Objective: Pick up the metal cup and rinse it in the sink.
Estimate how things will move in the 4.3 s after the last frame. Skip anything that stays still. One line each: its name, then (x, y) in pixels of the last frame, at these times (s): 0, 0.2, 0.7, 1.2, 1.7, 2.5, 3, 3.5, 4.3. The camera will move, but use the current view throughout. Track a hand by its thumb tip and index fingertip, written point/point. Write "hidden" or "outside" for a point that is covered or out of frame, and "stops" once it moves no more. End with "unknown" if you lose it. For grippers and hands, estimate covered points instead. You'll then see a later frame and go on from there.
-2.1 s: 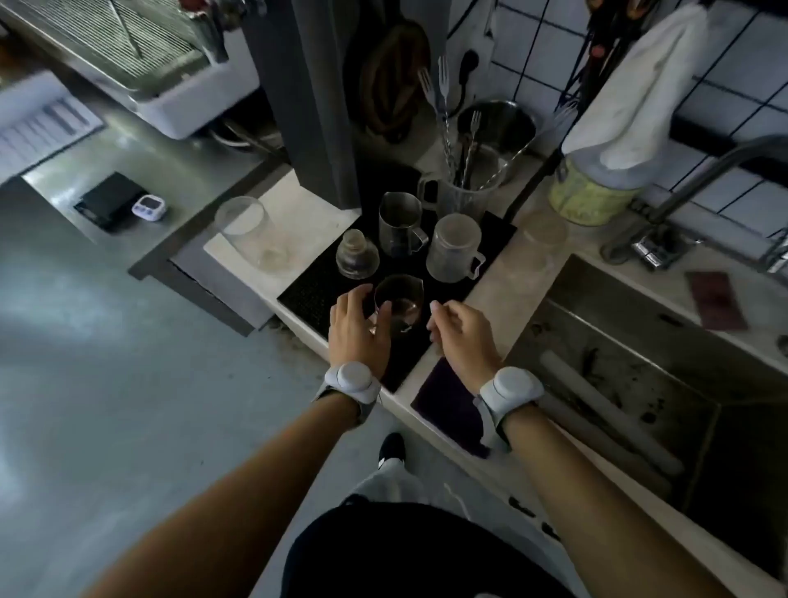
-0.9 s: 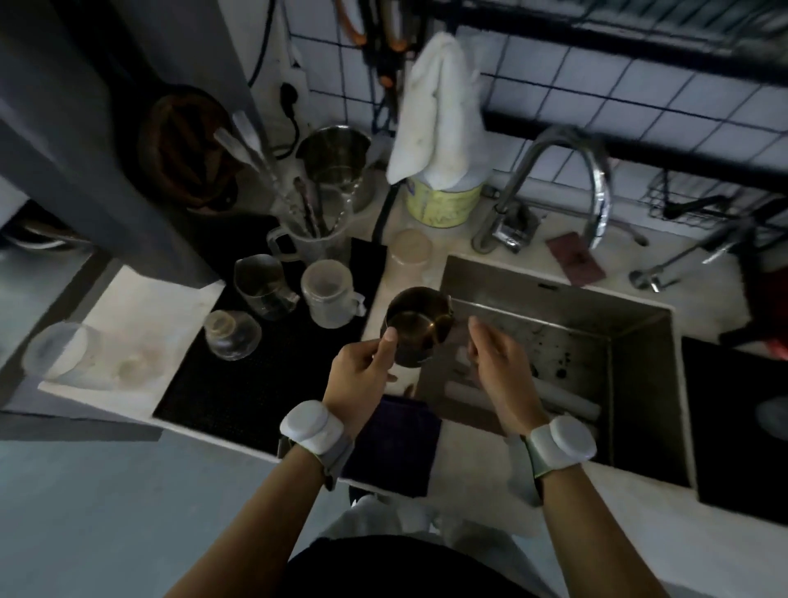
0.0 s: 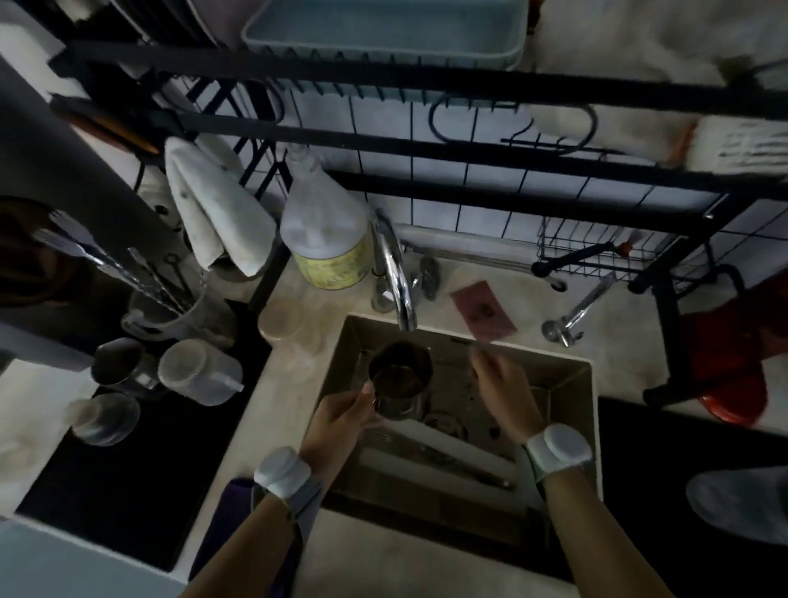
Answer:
metal cup with handle: (401, 379) (389, 365) (401, 359) (403, 376) (398, 374) (397, 351) (401, 353) (408, 357) (407, 359)
chrome faucet handle: (412, 286) (408, 289) (396, 296) stops
left hand: (371, 384)/(374, 426) (363, 371)/(374, 410) (375, 364)/(381, 399) (370, 370)/(353, 394) (366, 372)/(349, 394) (371, 360)/(371, 404) (376, 364)/(369, 401) (383, 370)/(378, 407) (381, 368)/(373, 405)
right hand: (470, 346)/(474, 377) (446, 309)/(448, 337) (414, 262)/(421, 295) (415, 263)/(424, 293) (415, 263)/(421, 292) (416, 267)/(420, 291) (421, 278)/(426, 295) (427, 287)/(428, 304) (429, 287)/(428, 302)

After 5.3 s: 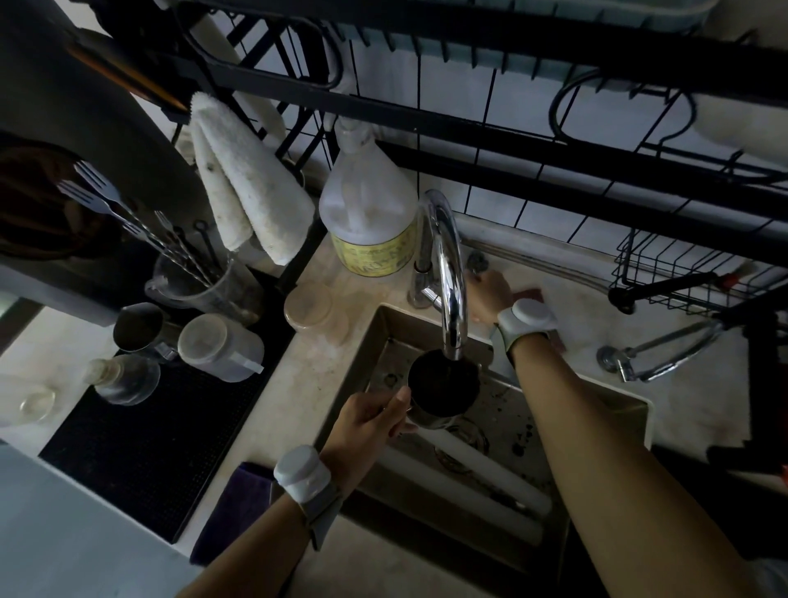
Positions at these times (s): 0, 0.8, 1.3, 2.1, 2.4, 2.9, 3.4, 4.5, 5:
metal cup with handle: (443, 388) (412, 435) (383, 466) (394, 499) (401, 492) (404, 480) (402, 486) (401, 467) (396, 466)
left hand: (411, 389)/(395, 433) (388, 428)/(374, 485) (353, 444)/(306, 496) (374, 449)/(342, 515) (359, 460)/(332, 513) (366, 447)/(340, 503) (370, 454)/(343, 511) (371, 434)/(353, 490) (376, 428)/(354, 481)
right hand: (468, 271)/(476, 295) (481, 346)/(475, 385) (494, 438)/(477, 475) (495, 440)/(479, 481) (498, 440)/(478, 475) (493, 441)/(478, 481) (498, 451)/(483, 487) (499, 449)/(485, 491) (496, 454)/(486, 495)

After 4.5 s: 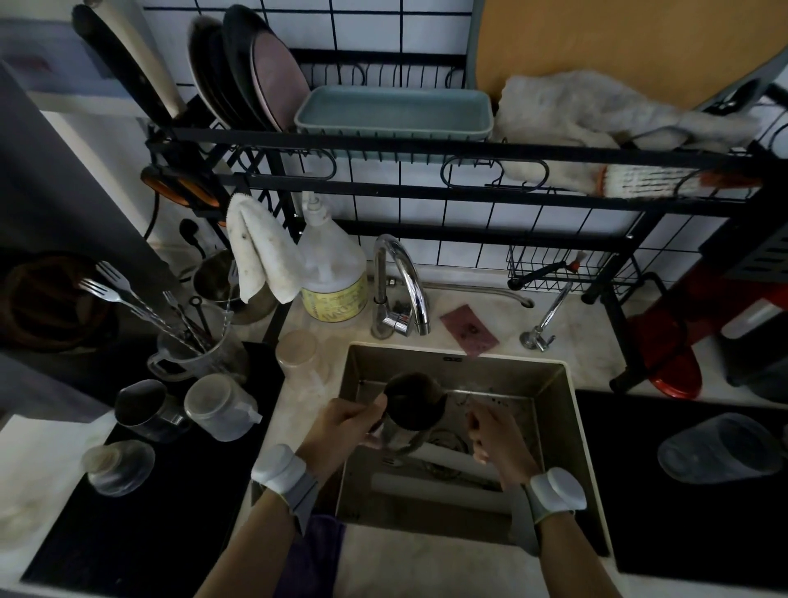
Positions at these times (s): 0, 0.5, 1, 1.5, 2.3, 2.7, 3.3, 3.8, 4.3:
metal cup with handle: (410, 412) (405, 417) (403, 406) (417, 413) (403, 380) (400, 366) (398, 354) (399, 347) (400, 362)
left hand: (383, 396)/(381, 441) (384, 396)/(379, 437) (381, 392)/(387, 421) (389, 403)/(377, 437) (416, 391)/(391, 416) (419, 386)/(403, 391) (414, 384)/(398, 391) (399, 407)/(399, 397) (420, 376)/(406, 385)
right hand: (471, 404)/(470, 431) (470, 408)/(471, 432) (471, 407)/(469, 433) (476, 409)/(474, 434) (482, 386)/(482, 410) (487, 384)/(485, 403) (489, 382)/(489, 406) stops

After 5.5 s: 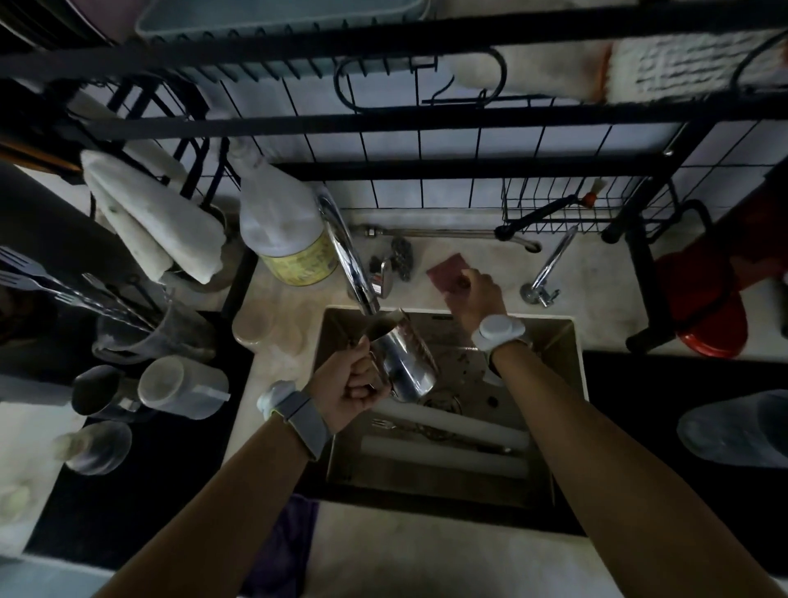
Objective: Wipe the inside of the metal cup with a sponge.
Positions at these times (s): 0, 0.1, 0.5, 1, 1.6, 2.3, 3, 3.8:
metal cup with handle: (403, 358) (400, 355) (402, 349) (392, 349) (376, 350) (376, 380) (383, 363) (372, 353)
reddish flat sponge: (449, 275) (445, 274) (448, 278) (447, 276) (418, 288) (421, 337) (427, 333) (417, 330)
left hand: (369, 343)/(354, 371) (370, 343)/(354, 370) (371, 335)/(353, 365) (362, 336)/(343, 369) (344, 334)/(328, 371) (362, 366)/(351, 399) (361, 349)/(352, 401) (358, 348)/(348, 396)
right hand: (448, 294)/(464, 273) (445, 292)/(463, 266) (442, 309)/(456, 275) (456, 286)/(457, 289) (423, 289)/(426, 307) (415, 357)/(411, 348) (431, 353)/(417, 340) (413, 353)/(404, 333)

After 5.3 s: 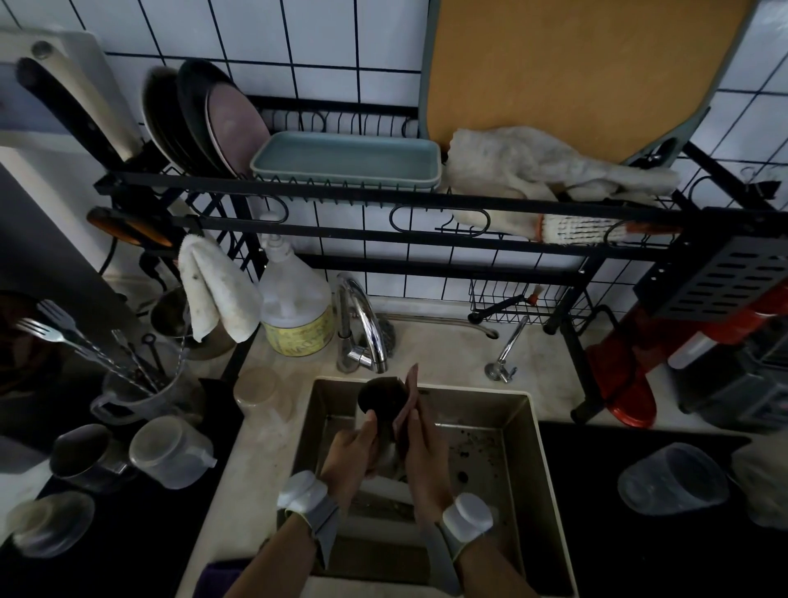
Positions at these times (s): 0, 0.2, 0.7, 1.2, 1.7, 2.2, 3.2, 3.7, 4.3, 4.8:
metal cup with handle: (383, 413) (386, 418) (377, 410) (386, 400) (392, 403) (376, 396) (357, 397) (376, 402) (371, 399) (381, 402)
reddish flat sponge: (408, 397) (409, 385) (401, 398) (413, 402) (418, 385) (407, 387) (399, 393) (402, 414) hidden hidden
left hand: (373, 414)/(377, 449) (379, 417)/(376, 455) (370, 411)/(373, 448) (374, 400)/(367, 440) (380, 412)/(376, 454) (379, 410)/(379, 455) (371, 412)/(357, 452) (387, 421)/(365, 454) (381, 416)/(361, 444) (388, 415)/(367, 446)
right hand: (410, 412)/(407, 390) (420, 398)/(405, 388) (406, 414)/(402, 389) (417, 409)/(402, 397) (422, 396)/(404, 399) (386, 415)/(407, 374) (387, 422)/(374, 413) (393, 427)/(385, 434) (399, 432)/(395, 440) (401, 424)/(399, 430)

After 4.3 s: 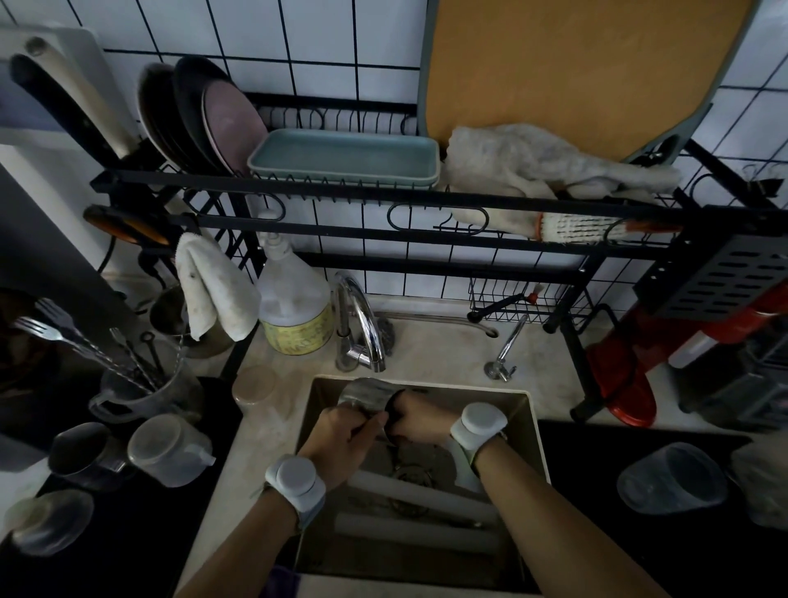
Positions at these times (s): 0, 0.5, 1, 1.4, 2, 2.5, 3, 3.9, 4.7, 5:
metal cup with handle: (369, 398) (379, 401) (376, 398) (378, 398) (386, 396) (373, 403) (380, 402) (378, 410) (356, 419) (347, 414)
left hand: (379, 415)/(359, 443) (386, 414)/(365, 445) (386, 413)/(371, 443) (390, 410)/(367, 445) (394, 409)/(371, 441) (380, 412)/(362, 441) (387, 404)/(374, 435) (380, 407)/(372, 437) (342, 396)/(344, 440) (328, 397)/(326, 440)
right hand: (397, 431)/(393, 439) (399, 423)/(397, 429) (398, 421)/(405, 429) (407, 421)/(409, 434) (395, 414)/(390, 410) (397, 432)/(400, 439) (404, 425)/(405, 440) (399, 429)/(399, 441) (407, 396)/(394, 393) (419, 380)/(410, 376)

